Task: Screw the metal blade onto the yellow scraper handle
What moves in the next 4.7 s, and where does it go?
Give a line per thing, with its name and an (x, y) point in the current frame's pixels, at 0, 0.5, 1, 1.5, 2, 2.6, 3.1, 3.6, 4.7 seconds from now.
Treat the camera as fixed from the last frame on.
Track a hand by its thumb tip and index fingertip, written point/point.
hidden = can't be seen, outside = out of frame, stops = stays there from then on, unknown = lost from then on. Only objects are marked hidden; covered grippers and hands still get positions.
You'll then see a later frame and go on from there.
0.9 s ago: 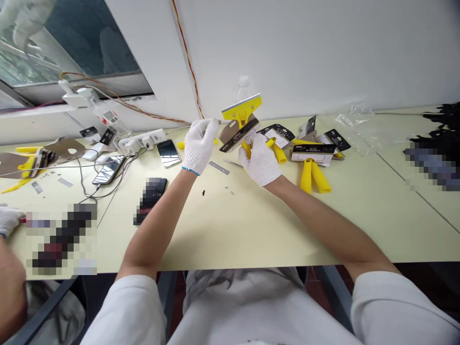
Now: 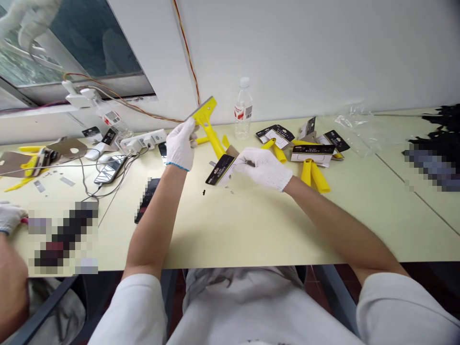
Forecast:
yellow scraper with metal blade: (209, 127) (184, 134) (199, 142) (199, 155) (208, 158) (208, 160) (207, 158) (209, 160) (210, 160)
black cardboard packaging card: (222, 168) (308, 104) (304, 131) stops
red-handled screwdriver: (257, 173) (257, 173) (259, 174) (256, 171) (250, 179) (252, 184) (251, 182) (253, 181) (255, 182)
left hand: (192, 114)/(192, 125) (164, 107)/(179, 120) (205, 131)/(200, 129) (202, 155)/(201, 148) (209, 161)/(208, 154) (207, 164)/(206, 164) (208, 161)/(205, 161) (212, 161)/(208, 163) (210, 162)/(209, 162)
right hand: (235, 166)/(240, 170) (313, 113)/(307, 120) (260, 175)/(269, 172) (255, 177)/(263, 179) (246, 184)/(257, 189) (251, 181)/(255, 195) (250, 180)/(255, 191) (252, 179)/(258, 191) (249, 182)/(261, 190)

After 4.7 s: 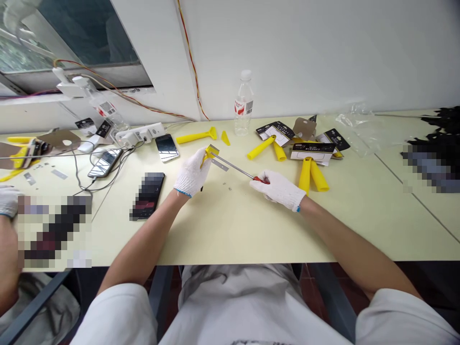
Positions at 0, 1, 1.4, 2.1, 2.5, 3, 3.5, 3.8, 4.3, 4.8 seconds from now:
right hand: (247, 179)/(259, 187) (249, 178)/(257, 189) (248, 176)/(254, 193) (248, 182)/(255, 189) (246, 175)/(254, 191) (246, 176)/(252, 191) (247, 187)/(247, 183) (247, 187)/(247, 183) (247, 184)/(247, 181) (248, 181)/(254, 191)

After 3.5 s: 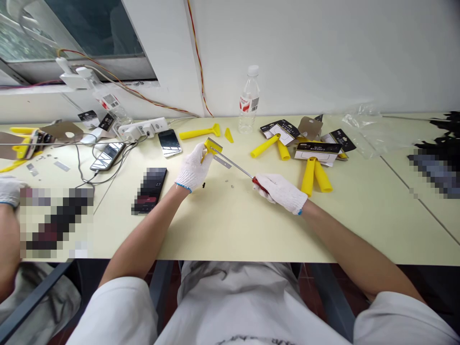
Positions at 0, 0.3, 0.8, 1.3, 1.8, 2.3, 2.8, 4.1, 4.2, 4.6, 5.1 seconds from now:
yellow scraper with metal blade: (210, 149) (210, 149) (210, 149) (211, 150) (212, 151) (211, 150) (207, 148) (210, 175) (210, 176) (209, 167) (206, 161)
red-handled screwdriver: (253, 179) (253, 180) (253, 179) (253, 179) (254, 180) (254, 179) (259, 171) stops
left hand: (209, 154)/(207, 154) (209, 154)/(207, 154) (209, 152)/(207, 154) (209, 154)/(207, 155) (210, 154)/(206, 156) (210, 153)/(206, 154) (206, 153)/(205, 149) (228, 163)/(225, 164) (226, 166)/(225, 166) (216, 159)/(217, 158) (213, 158)/(213, 158)
right hand: (250, 185)/(250, 182) (250, 185)/(249, 182) (250, 183)/(250, 179) (251, 180)/(257, 189) (249, 182)/(259, 189) (251, 181)/(261, 188) (260, 172)/(263, 182) (226, 160)/(225, 162) (227, 159)/(225, 161) (232, 182)/(235, 182) (243, 169)/(254, 166)

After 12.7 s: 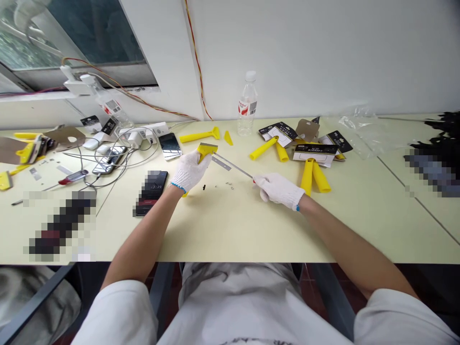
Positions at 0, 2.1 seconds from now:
right hand: (249, 175)/(258, 192) (252, 177)/(264, 182)

